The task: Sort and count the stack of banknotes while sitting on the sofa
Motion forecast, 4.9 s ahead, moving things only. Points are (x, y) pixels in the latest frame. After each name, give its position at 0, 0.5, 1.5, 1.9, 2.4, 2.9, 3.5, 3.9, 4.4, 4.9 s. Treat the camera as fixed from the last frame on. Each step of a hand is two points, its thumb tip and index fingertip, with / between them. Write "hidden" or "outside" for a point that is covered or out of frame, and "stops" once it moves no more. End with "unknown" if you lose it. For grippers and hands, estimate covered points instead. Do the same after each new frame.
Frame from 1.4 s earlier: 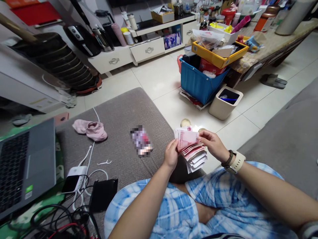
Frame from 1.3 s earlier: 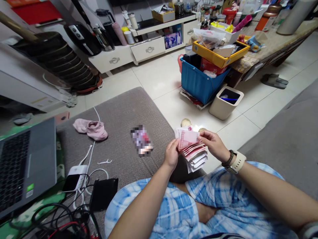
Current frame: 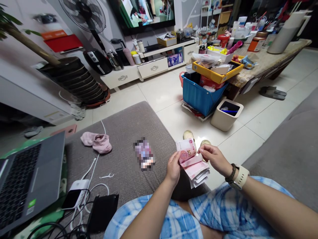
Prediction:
stack of banknotes: (192, 163) (192, 162) (193, 160) (194, 156) (188, 153) (197, 174) (195, 177) (184, 165) stops
left hand: (182, 151)/(184, 151) (183, 152)/(185, 151) (186, 154)/(187, 150) (188, 163)/(189, 149) (190, 157)/(190, 152) (193, 164)/(193, 160) (188, 163)/(192, 149) (178, 156)/(181, 143) (176, 157)/(181, 148) (180, 158)/(184, 148)
right hand: (199, 149)/(201, 155) (195, 157)/(199, 151) (196, 158)/(193, 149) (198, 156)/(194, 150) (195, 160)/(193, 151) (192, 162)/(191, 158) (190, 167)/(187, 167) (188, 173)/(184, 170) (190, 188)/(186, 167) (189, 188)/(185, 164)

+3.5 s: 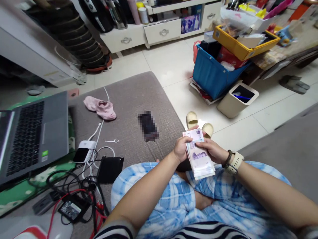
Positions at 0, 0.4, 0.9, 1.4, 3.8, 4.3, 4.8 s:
stack of banknotes: (198, 153) (189, 141) (184, 140) (186, 140) hidden hidden hidden
left hand: (193, 140)/(199, 127) (185, 132)/(188, 120) (182, 133)/(187, 125) (185, 135)/(191, 125) unknown
right hand: (195, 144)/(191, 144) (193, 149)/(188, 146) (192, 162)/(191, 144) (192, 162)/(190, 141) unknown

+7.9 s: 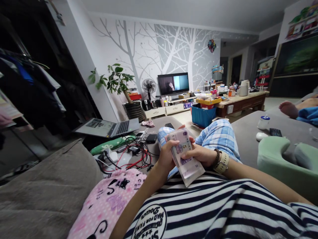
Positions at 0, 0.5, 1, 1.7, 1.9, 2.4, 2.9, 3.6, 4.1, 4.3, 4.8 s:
stack of banknotes: (185, 156) (175, 150) (182, 151) (185, 156) (185, 156) (183, 155) (184, 156) (186, 156) (181, 154) (177, 152) (182, 137)
left hand: (179, 143)/(184, 127) (168, 135)/(169, 124) (177, 137)/(178, 130) (181, 140)/(183, 133) (181, 141)/(182, 133) (179, 140)/(179, 132) (181, 141)/(181, 132) (183, 141)/(184, 133) (174, 138)/(173, 133) (171, 139)/(170, 131) (177, 138)/(169, 123)
right hand: (181, 158)/(177, 155) (183, 169)/(178, 155) (188, 173)/(181, 160) (189, 175)/(183, 166) (190, 177)/(183, 166) (190, 177)/(182, 165) (189, 178)/(183, 165) (190, 178)/(183, 167) (188, 149)/(189, 147) (178, 148)/(179, 150) (183, 137)/(180, 135)

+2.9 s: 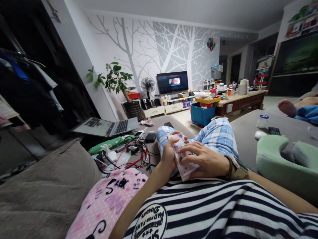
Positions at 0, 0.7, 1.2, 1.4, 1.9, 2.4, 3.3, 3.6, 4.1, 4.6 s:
stack of banknotes: (183, 156) (185, 156) (180, 153) (176, 151) (181, 136) (188, 138) (191, 134) (187, 137) (191, 142) (185, 137)
left hand: (180, 140)/(180, 132) (182, 141)/(183, 132) (173, 138)/(172, 132) (170, 139)/(168, 130) (175, 137)/(167, 122) (184, 136)/(187, 132) (187, 138)/(190, 136) (183, 136)/(186, 135) (186, 139)/(191, 137) (181, 137)/(187, 134)
right hand: (189, 178)/(182, 165) (189, 178)/(182, 167) (187, 148)/(188, 147) (177, 148)/(178, 150) (182, 136)/(179, 134) (192, 142)/(188, 139) (195, 128)/(189, 127) (192, 130)/(187, 130) (198, 135)/(202, 141) (185, 150)/(190, 128)

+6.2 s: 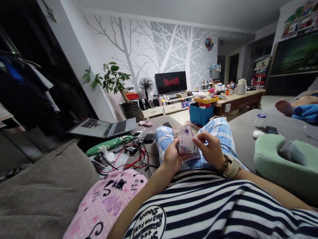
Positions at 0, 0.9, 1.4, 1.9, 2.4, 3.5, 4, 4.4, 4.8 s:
left hand: (179, 138)/(186, 136) (182, 137)/(188, 136) (186, 141)/(187, 136) (182, 137)/(188, 133) stops
right hand: (194, 139)/(197, 144) (196, 144)/(194, 152) (194, 138)/(199, 142) (194, 139)/(198, 143) (194, 142)/(194, 144) (195, 138)/(199, 143) (196, 138)/(199, 146) (195, 139)/(198, 146) (194, 140)/(197, 145)

